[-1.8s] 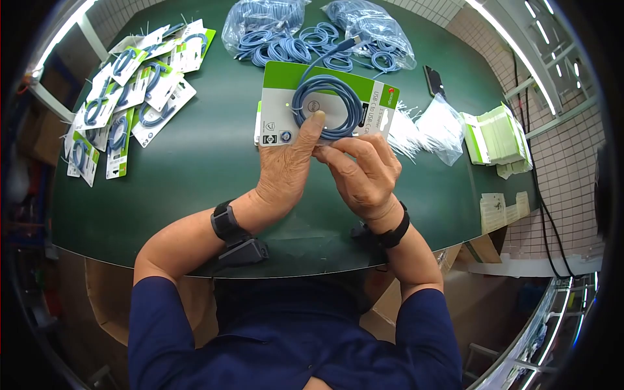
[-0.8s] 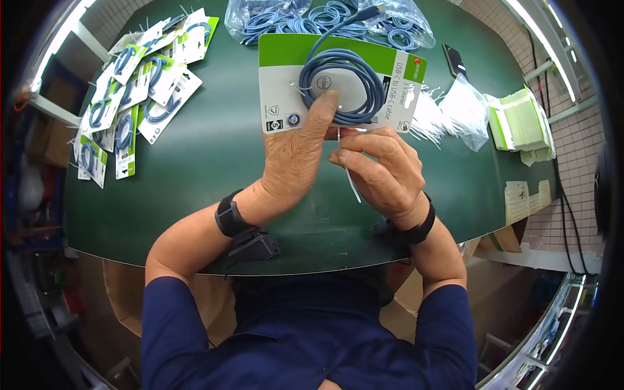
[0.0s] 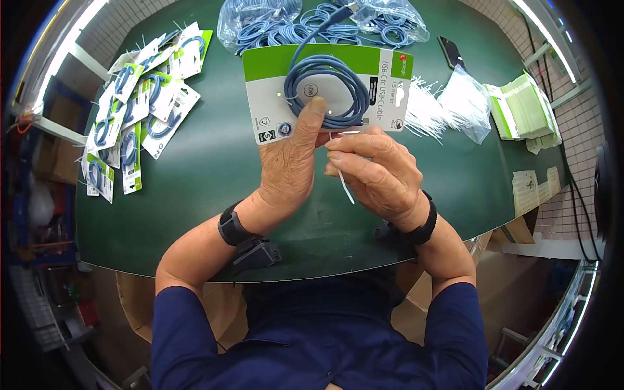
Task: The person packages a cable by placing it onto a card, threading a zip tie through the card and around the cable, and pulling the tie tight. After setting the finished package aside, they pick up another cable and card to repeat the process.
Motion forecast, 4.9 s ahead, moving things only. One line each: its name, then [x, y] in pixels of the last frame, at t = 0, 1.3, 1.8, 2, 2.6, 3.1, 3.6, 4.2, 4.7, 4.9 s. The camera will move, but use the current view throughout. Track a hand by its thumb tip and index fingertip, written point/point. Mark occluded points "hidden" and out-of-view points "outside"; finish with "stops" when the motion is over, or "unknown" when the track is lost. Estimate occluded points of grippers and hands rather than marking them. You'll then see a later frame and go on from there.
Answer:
green and white packaging card: [328, 90] [329, 96] [329, 95] [328, 97] [328, 97] [340, 101] [337, 109] [370, 128] [377, 141] [378, 143]
coiled blue cable: [327, 91] [338, 103] [339, 103] [339, 104] [338, 104] [344, 107] [342, 111] [368, 138] [373, 150] [374, 149]
white zip tie: [339, 174] [338, 141] [338, 147] [338, 148] [335, 148] [335, 151] [336, 154] [353, 163] [353, 172] [361, 172]
left hand: [316, 100]/[312, 86] [329, 116]/[326, 106] [330, 115]/[329, 105] [331, 117]/[329, 106] [330, 117]/[332, 110] [335, 123]/[339, 122] [333, 128]/[338, 119] [356, 141]/[351, 113] [363, 155]/[358, 123] [364, 157]/[359, 127]
right hand: [328, 164]/[333, 156] [346, 152]/[333, 155] [352, 143]/[345, 145] [352, 143]/[345, 143] [350, 141]/[345, 142] [351, 140]/[342, 138] [347, 145]/[343, 133] [398, 136]/[382, 110] [381, 147]/[367, 128] [371, 158]/[368, 117]

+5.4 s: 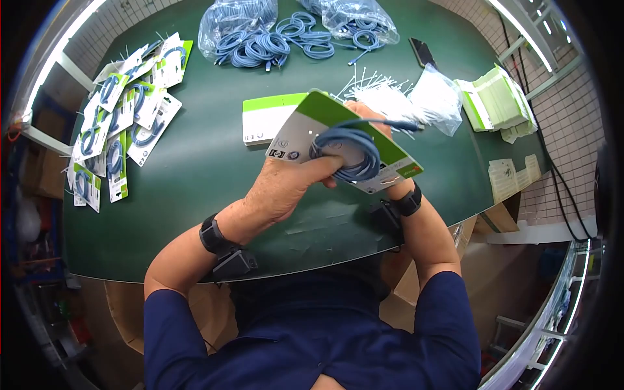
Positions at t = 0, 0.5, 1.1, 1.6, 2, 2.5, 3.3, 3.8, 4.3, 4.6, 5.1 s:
green and white packaging card: [341, 144] [332, 141] [319, 106] [327, 109] [318, 137] [314, 147] [309, 152] [327, 155] [335, 175] [331, 173] [338, 182]
coiled blue cable: [345, 153] [337, 151] [317, 98] [325, 103] [301, 144] [310, 149] [306, 154] [311, 163] [320, 179] [317, 179] [326, 184]
white zip tie: hidden hidden [316, 127] [325, 132] [305, 160] [306, 162] [307, 151] [308, 144] [315, 159] [313, 158] [325, 161]
white zip tie: hidden hidden hidden hidden hidden hidden hidden hidden hidden [368, 110] [359, 129]
left hand: [338, 158]/[336, 140] [327, 146]/[327, 133] [302, 111]/[307, 101] [268, 82]/[269, 69] [289, 133]/[292, 101] [298, 146]/[309, 117] [289, 156]/[295, 144] [293, 161]/[299, 153] [302, 179]/[307, 171] [299, 178]/[303, 170] [306, 183]/[313, 175]
right hand: [336, 131]/[336, 128] [356, 120]/[362, 124] [358, 102]/[360, 84] [361, 105]/[364, 83] [332, 135]/[337, 113] [328, 135]/[327, 122] [323, 148]/[331, 141] [350, 115]/[355, 106] [364, 116]/[369, 115] [366, 108]/[371, 105] [359, 100]/[358, 107]

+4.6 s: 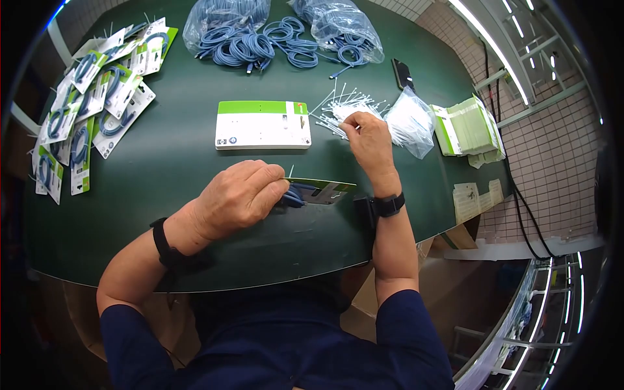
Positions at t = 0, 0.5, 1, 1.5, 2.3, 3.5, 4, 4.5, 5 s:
green and white packaging card: [308, 190] [314, 199] [313, 198] [313, 198] [312, 199] [312, 200] [313, 196] [310, 197] [296, 199]
white zip tie: [291, 173] [303, 177] [304, 177] [303, 178] hidden hidden hidden hidden [288, 218]
white zip tie: [345, 127] [337, 147] [324, 151] [316, 151] [302, 159] [301, 161] [300, 188] [299, 200] [298, 161]
left hand: [274, 192]/[280, 185] [281, 198]/[290, 191] [284, 198]/[291, 190] [280, 196]/[290, 189] [279, 201]/[290, 190] [278, 200]/[289, 191] [282, 195]/[291, 189] [279, 196]/[284, 194] [277, 190]/[280, 179]
right hand: [344, 125]/[349, 123] [343, 117]/[339, 124] [323, 127]/[319, 136] [321, 127]/[315, 134] [306, 141]/[302, 146] [301, 152]/[298, 153] [297, 164]/[295, 168] [296, 168]/[295, 175] [305, 153]/[299, 152]

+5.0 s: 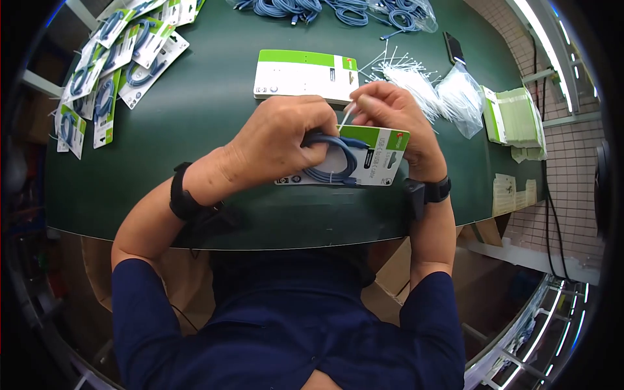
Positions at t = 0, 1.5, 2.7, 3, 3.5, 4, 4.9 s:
green and white packaging card: [341, 156] [325, 158] [327, 161] [328, 161] [322, 156] [319, 154] [310, 147]
coiled blue cable: [330, 159] [326, 153] [327, 156] [328, 157] [322, 152] [319, 151] [313, 143]
white zip tie: [331, 177] [329, 174] [333, 179] [333, 180] [328, 175] [326, 175] [320, 169]
white zip tie: [346, 117] [329, 108] [334, 115] [335, 116] [334, 117] [335, 147] [331, 122]
left hand: [321, 144]/[325, 132] [317, 135]/[320, 124] [319, 143]/[321, 130] [320, 144]/[321, 132] [315, 134]/[324, 121] [312, 134]/[325, 125] [301, 127]/[316, 117]
right hand: [354, 108]/[348, 108] [332, 116]/[332, 113] [336, 103]/[342, 102] [337, 103]/[343, 100] [336, 121]/[327, 111] [341, 152]/[327, 138] [336, 136]/[337, 136]

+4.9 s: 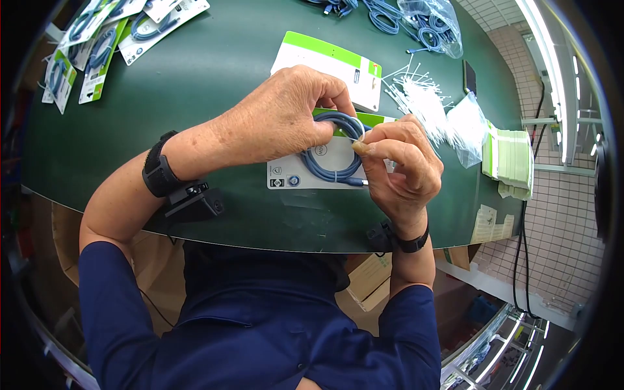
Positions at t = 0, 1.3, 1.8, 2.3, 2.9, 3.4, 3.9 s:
green and white packaging card: [330, 151] [332, 157] [334, 148] [360, 156] [358, 171] [361, 170] [365, 165]
coiled blue cable: [333, 147] [331, 149] [333, 145] [346, 151] [346, 168] [343, 167] [349, 159]
white zip tie: [335, 176] [337, 179] [342, 182] [348, 186] [344, 200] hidden hidden
white zip tie: [362, 132] [351, 128] [356, 120] [355, 123] [355, 139] [354, 127] [354, 126]
left hand: [325, 127]/[343, 120] [331, 129]/[343, 122] [329, 125]/[346, 120] [341, 126]/[361, 122] [339, 145]/[374, 133] [331, 161]/[361, 149] [341, 163]/[357, 149]
right hand: [361, 146]/[368, 149] [351, 146]/[346, 137] [360, 145]/[362, 133] [390, 130]/[380, 102] [357, 125]/[369, 126] [365, 121]/[366, 125] [365, 119]/[363, 124]

